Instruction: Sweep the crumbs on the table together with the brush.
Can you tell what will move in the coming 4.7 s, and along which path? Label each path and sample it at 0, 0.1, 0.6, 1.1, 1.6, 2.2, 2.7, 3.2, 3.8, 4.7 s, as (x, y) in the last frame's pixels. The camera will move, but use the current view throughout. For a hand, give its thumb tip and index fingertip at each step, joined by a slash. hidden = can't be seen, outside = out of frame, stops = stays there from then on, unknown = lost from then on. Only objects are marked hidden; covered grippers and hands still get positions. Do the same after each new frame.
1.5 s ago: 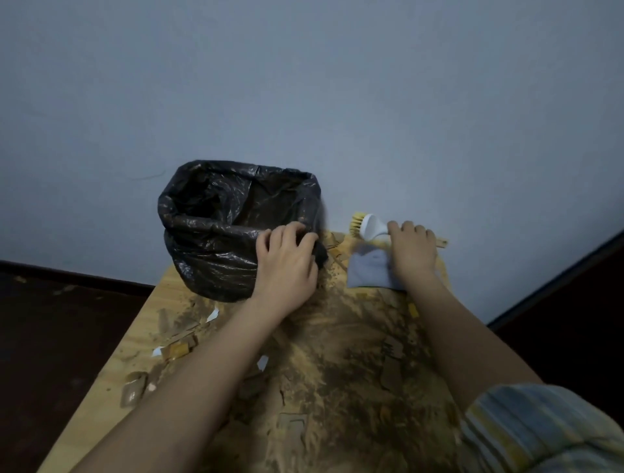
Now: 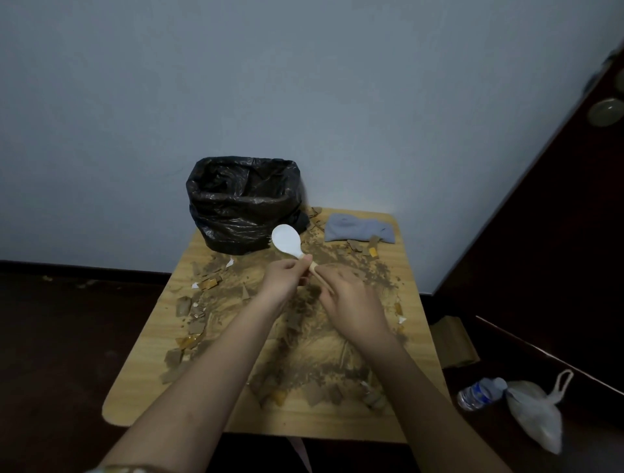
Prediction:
white dish brush with wooden handle: (305, 260) (310, 262) (330, 259) (368, 243) (382, 245) (385, 238) (384, 250) (362, 244) (343, 244) (344, 223)
brown crumbs and scraps: (293, 327) (293, 327) (293, 327) (293, 327) (307, 329) (308, 323) (306, 323) (307, 322) (307, 319) (306, 311)
left hand: (310, 253)/(315, 269) (314, 257)/(320, 273) (329, 256)/(332, 270) (328, 254)/(334, 264) (295, 285)/(295, 277) (297, 290)/(292, 279) (295, 288)/(291, 277) (298, 291)/(292, 280) (298, 291)/(291, 283) (299, 286)/(291, 283)
right hand: (324, 282)/(314, 259) (327, 289)/(317, 266) (337, 273)/(342, 271) (377, 246)/(371, 246) (386, 244)/(382, 247) (390, 239)/(386, 242) (391, 251)/(387, 253) (367, 245)/(364, 246) (346, 246)/(344, 247) (346, 222)/(345, 226)

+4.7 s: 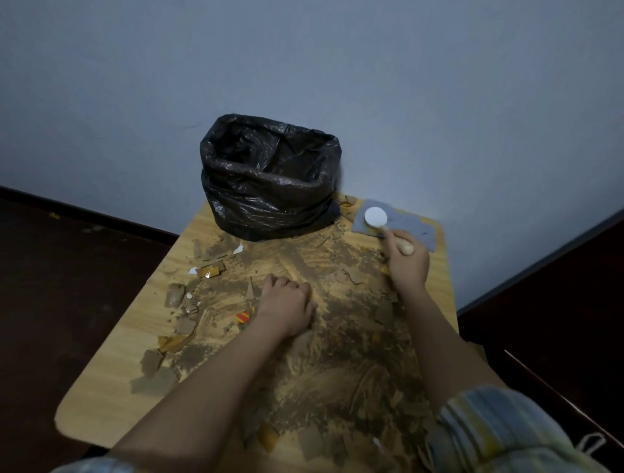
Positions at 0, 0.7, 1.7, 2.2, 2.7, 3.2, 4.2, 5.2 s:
white dish brush with wooden handle: (387, 232) (399, 268) (422, 276) (418, 290) (416, 311) (376, 333) (293, 389) (474, 394)
brown crumbs and scraps: (318, 330) (318, 335) (315, 333) (307, 337) (311, 342) (318, 345) (265, 391) (306, 351)
left hand: (316, 298)/(306, 290) (316, 301)/(304, 292) (309, 297)/(305, 283) (300, 308)/(303, 284) (298, 328)/(302, 305) (312, 349)/(315, 335) (312, 398)/(320, 415) (281, 394)/(284, 368)
right hand: (389, 230)/(385, 233) (407, 267)/(402, 269) (426, 281)/(424, 278) (421, 300)/(420, 293) (420, 322)/(417, 314) (375, 348)/(374, 337) (310, 428)/(309, 382) (490, 410)/(478, 398)

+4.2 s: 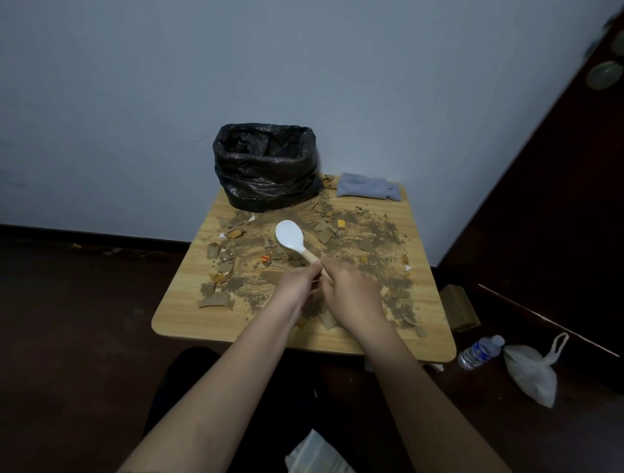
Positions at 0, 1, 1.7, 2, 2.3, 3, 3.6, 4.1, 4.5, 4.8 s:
white dish brush with wooden handle: (309, 256) (430, 264) (398, 263) (390, 246) (362, 240) (363, 247) (356, 248) (353, 265) (382, 267) (409, 279)
brown crumbs and scraps: (293, 258) (314, 262) (314, 258) (312, 259) (311, 258) (310, 258) stops
left hand: (322, 260)/(328, 268) (302, 288)/(301, 278) (309, 285)/(309, 275) (307, 283)/(308, 273) (306, 282)/(306, 274) (303, 287)/(304, 278) (304, 292)/(304, 281) (305, 297)/(303, 283) (299, 299)/(297, 287) (307, 306)/(305, 290)
right hand: (323, 271)/(318, 252) (439, 268)/(433, 268) (409, 266)/(402, 261) (401, 253)/(395, 246) (375, 244)/(368, 240) (374, 252)/(367, 245) (367, 255)/(359, 247) (364, 270)/(356, 263) (395, 276)/(388, 265) (421, 285)/(415, 275)

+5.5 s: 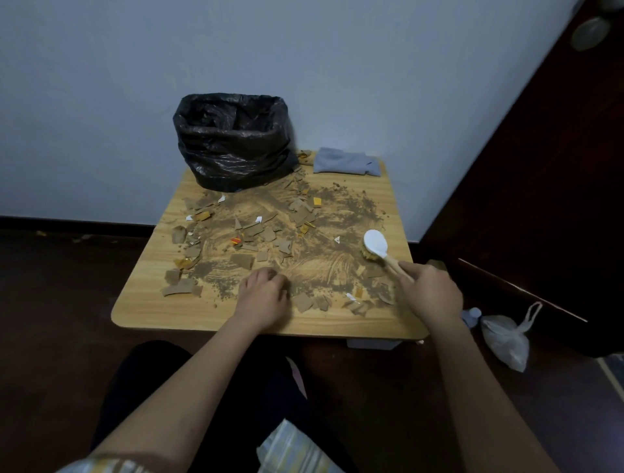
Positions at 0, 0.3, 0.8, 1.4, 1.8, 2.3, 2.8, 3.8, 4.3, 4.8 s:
white dish brush with wooden handle: (391, 261) (405, 279) (392, 265) (389, 260) (393, 274) (419, 314) (400, 294) (338, 257) (343, 254) (345, 282)
left hand: (285, 288)/(285, 274) (294, 288)/(294, 274) (292, 286)/(292, 272) (293, 289)/(293, 274) (293, 291)/(294, 277) (304, 299)/(305, 285) (307, 305)/(308, 289) (358, 267)/(360, 279) (334, 269)/(333, 276) (338, 280)/(334, 280)
right hand: (402, 271)/(399, 258) (418, 285)/(414, 273) (403, 275)/(400, 263) (398, 264)/(392, 257) (405, 281)/(400, 269) (439, 324)/(426, 309) (413, 308)/(409, 291) (353, 285)/(354, 265) (400, 287)/(397, 272) (398, 293)/(396, 273)

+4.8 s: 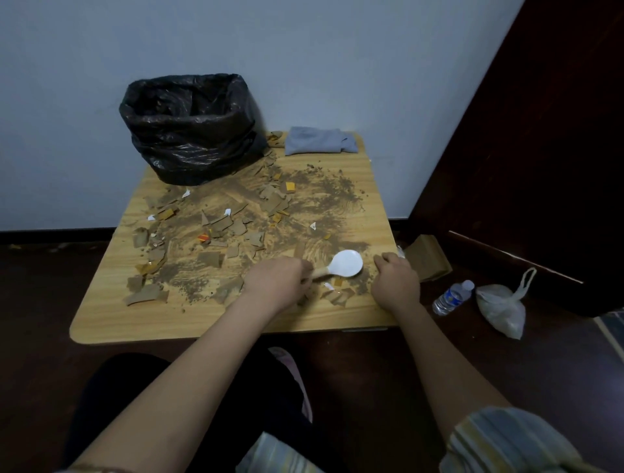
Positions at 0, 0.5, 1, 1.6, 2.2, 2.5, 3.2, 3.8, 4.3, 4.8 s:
white dish brush with wooden handle: (318, 272) (315, 243) (291, 234) (294, 239) (282, 224) (295, 229) (307, 263) (295, 268) (281, 251) (277, 241)
brown crumbs and scraps: (255, 235) (249, 232) (248, 221) (249, 222) (240, 212) (242, 217) (255, 234) (253, 237) (253, 233) (248, 231)
left hand: (309, 271)/(307, 271) (306, 244)/(300, 247) (282, 238)/(279, 239) (288, 241)/(284, 244) (274, 227)/(273, 232) (280, 232)/(283, 234) (296, 264)/(294, 261) (286, 267)/(282, 271) (278, 254)/(270, 258) (264, 258)/(269, 253)
right hand: (380, 277)/(376, 255) (378, 276)/(377, 255) (375, 276)/(375, 258) (373, 273)/(376, 260) (374, 274)/(375, 260) (374, 274)/(376, 259) (381, 279)/(378, 256) (380, 280)/(379, 252) (382, 277)/(379, 258) (329, 254)/(322, 245)

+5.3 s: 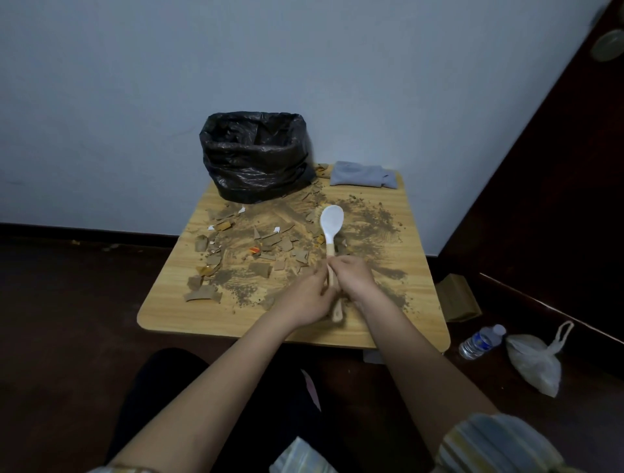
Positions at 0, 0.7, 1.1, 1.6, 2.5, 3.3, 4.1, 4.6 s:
white dish brush with wooden handle: (331, 256) (354, 290) (369, 303) (365, 274) (363, 281) (350, 254) (348, 273) (311, 282)
left hand: (335, 284)/(332, 260) (276, 307)/(275, 291) (277, 315)/(273, 297) (279, 311)/(273, 298) (279, 304)/(272, 298) (269, 305)/(272, 295) (244, 308)/(251, 298) (245, 311)/(250, 299)
right hand: (329, 257)/(325, 271) (351, 287)/(351, 281) (371, 305)/(365, 300) (368, 274)/(361, 272) (363, 276)/(359, 279) (353, 254)/(348, 247) (349, 272)/(347, 270) (310, 285)/(309, 284)

